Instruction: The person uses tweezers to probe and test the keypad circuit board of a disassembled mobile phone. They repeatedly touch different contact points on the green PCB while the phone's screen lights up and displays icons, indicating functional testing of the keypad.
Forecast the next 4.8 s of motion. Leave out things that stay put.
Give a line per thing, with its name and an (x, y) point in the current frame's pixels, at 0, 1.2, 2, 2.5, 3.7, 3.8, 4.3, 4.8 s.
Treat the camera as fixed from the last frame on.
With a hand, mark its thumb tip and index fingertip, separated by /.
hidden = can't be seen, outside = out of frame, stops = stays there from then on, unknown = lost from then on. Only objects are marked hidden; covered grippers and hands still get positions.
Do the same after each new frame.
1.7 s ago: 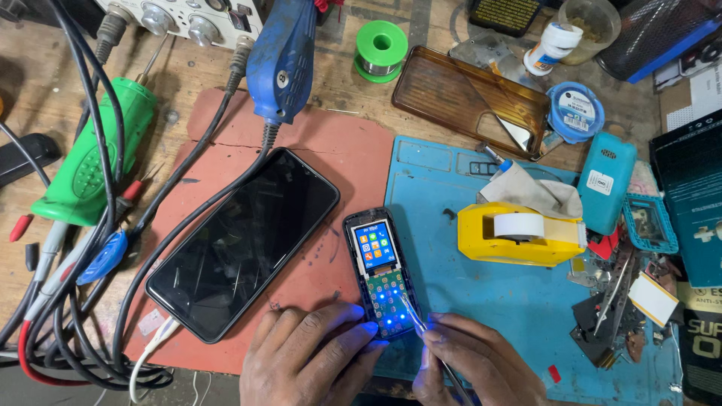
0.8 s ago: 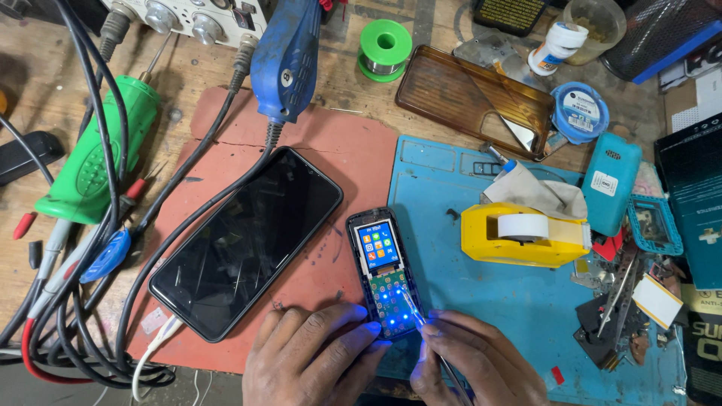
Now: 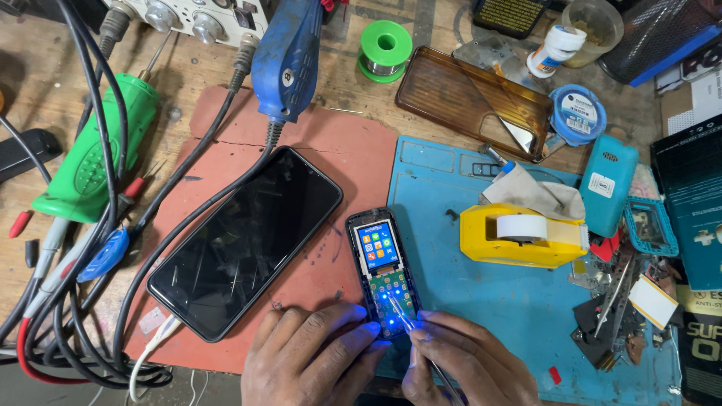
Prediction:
right hand: (404, 353)/(423, 337) (406, 354)/(423, 335) (420, 349)/(434, 336) (416, 354)/(432, 342) stops

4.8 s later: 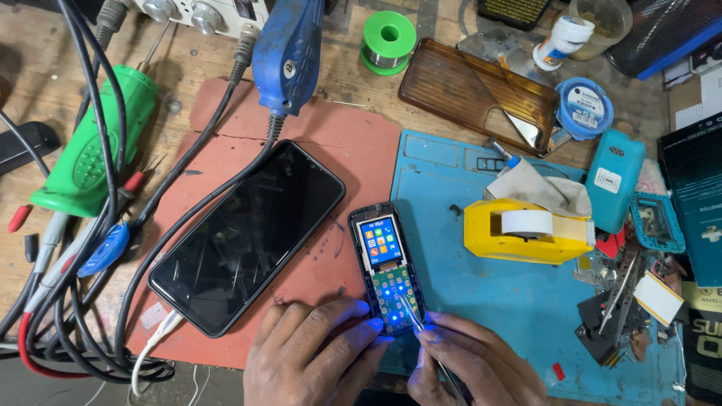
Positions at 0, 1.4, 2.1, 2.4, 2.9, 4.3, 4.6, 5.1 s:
curved metal tweezers: (432, 350) (432, 348) (433, 338) (433, 338) (433, 338) (477, 336) (484, 339) (484, 342)
right hand: (415, 350)/(434, 334) (414, 353)/(430, 336) (416, 342)/(429, 320) (415, 347)/(429, 321) (418, 341)/(430, 317) (476, 346)/(478, 319) (487, 345)/(486, 327) (495, 352)/(491, 332)

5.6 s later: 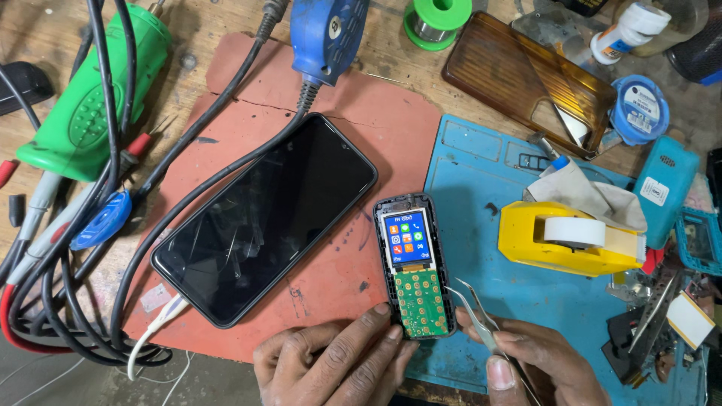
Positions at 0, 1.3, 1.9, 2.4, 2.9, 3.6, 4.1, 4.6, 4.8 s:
curved metal tweezers: (493, 343) (493, 348) (483, 345) (463, 349) (457, 353) (451, 359) (449, 358) (447, 351) (447, 351)
left hand: (401, 341)/(391, 335) (405, 339)/(392, 333) (407, 351)/(396, 335) (404, 349)/(395, 332) (398, 345)/(389, 326) (405, 336)/(395, 317) (425, 366)/(438, 334) (412, 351)/(427, 319) (410, 345)/(426, 316)
right hand: (505, 352)/(500, 336) (507, 367)/(503, 344) (477, 353)/(483, 337) (453, 360)/(465, 335) (446, 375)/(442, 335) (450, 372)/(450, 344) (454, 376)/(459, 345) (453, 356)/(448, 338) (450, 349)/(446, 332)

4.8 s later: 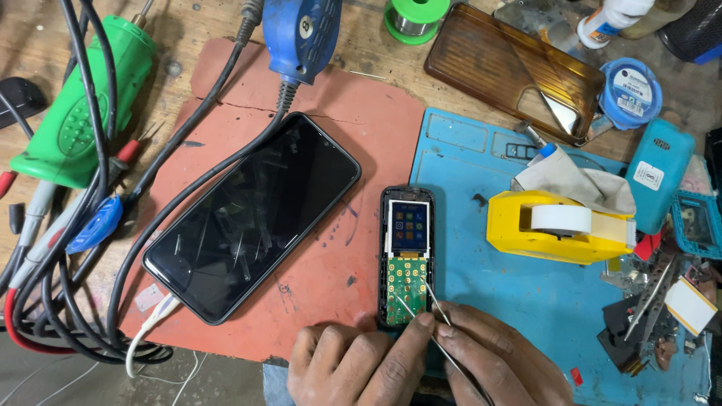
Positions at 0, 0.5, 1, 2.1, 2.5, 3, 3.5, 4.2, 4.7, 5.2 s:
left hand: (408, 340)/(420, 310) (403, 336)/(418, 307) (406, 355)/(418, 310) (402, 351)/(417, 314) (404, 353)/(416, 312) (401, 353)/(412, 310) (409, 353)/(414, 314) (413, 355)/(416, 312) (409, 352)/(417, 312) (408, 351)/(417, 312)
right hand: (449, 343)/(443, 326) (439, 350)/(441, 326) (439, 358)/(441, 333) (441, 367)/(441, 333) (443, 358)/(443, 332) (434, 361)/(436, 332) (439, 367)/(439, 333) (442, 362)/(442, 334) (441, 365)/(445, 337) (440, 355)/(444, 332)

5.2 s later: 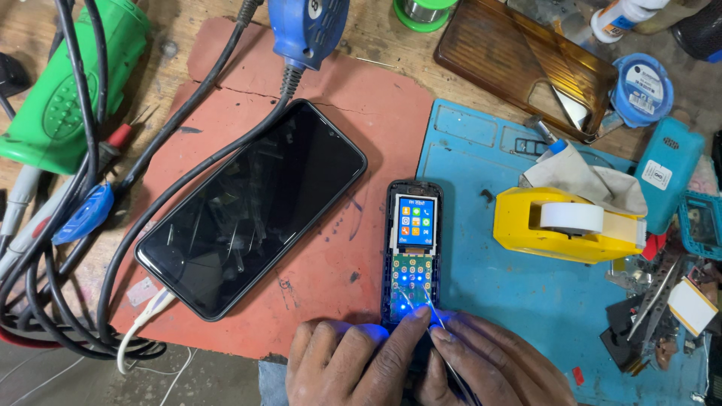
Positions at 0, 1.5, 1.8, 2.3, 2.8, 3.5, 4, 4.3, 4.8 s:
curved metal tweezers: (443, 346) (465, 342) (475, 335) (455, 348) (452, 347) (457, 343) (466, 338) (467, 337) (488, 335)
left hand: (407, 347)/(418, 308) (421, 336)/(398, 298) (431, 351)/(415, 322) (423, 344)/(436, 300) (439, 347)/(432, 302) (425, 341)/(433, 298) (419, 334)/(437, 296) (417, 332)/(437, 296) (437, 323)/(402, 292)
right hand: (438, 351)/(443, 328) (448, 360)/(454, 328) (459, 348)/(476, 314) (445, 355)/(456, 325) (458, 359)/(458, 337) (448, 350)/(452, 325) (454, 344)/(459, 322) (457, 344)/(464, 322) (465, 347)/(478, 313)

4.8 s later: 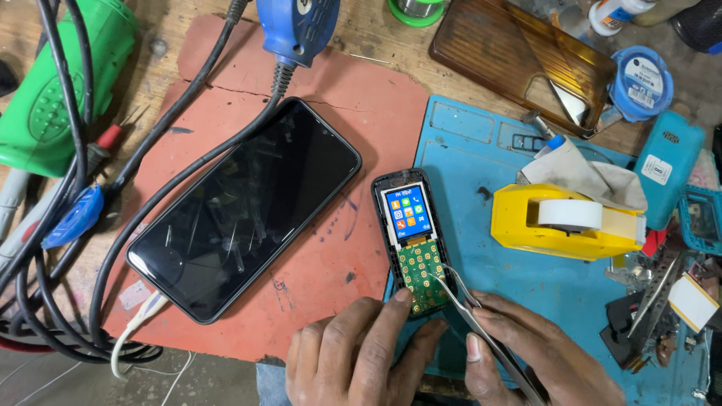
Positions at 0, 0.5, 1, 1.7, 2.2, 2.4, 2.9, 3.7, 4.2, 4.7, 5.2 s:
disassembled keypad phone: (413, 242) (409, 241) (426, 254) (429, 261) stops
curved metal tweezers: (487, 333) (483, 338) (487, 342) (472, 346) (473, 347) (473, 347) (470, 346) (482, 348) (493, 347) stops
left hand: (436, 321)/(400, 291) (435, 327)/(390, 282) (421, 325)/(382, 269) (419, 333)/(398, 319) (427, 340)/(403, 312) (426, 340)/(402, 313) (429, 337)/(401, 313) (424, 341)/(397, 310) (426, 341)/(400, 314) (427, 338)/(390, 327) (425, 343)/(385, 330)
right hand: (464, 345)/(477, 311) (469, 349)/(475, 323) (471, 348)/(481, 324) (464, 356)/(469, 328) (463, 352)/(467, 332) (463, 352)/(466, 331) (460, 351)/(465, 332) (466, 341)/(473, 319) stops

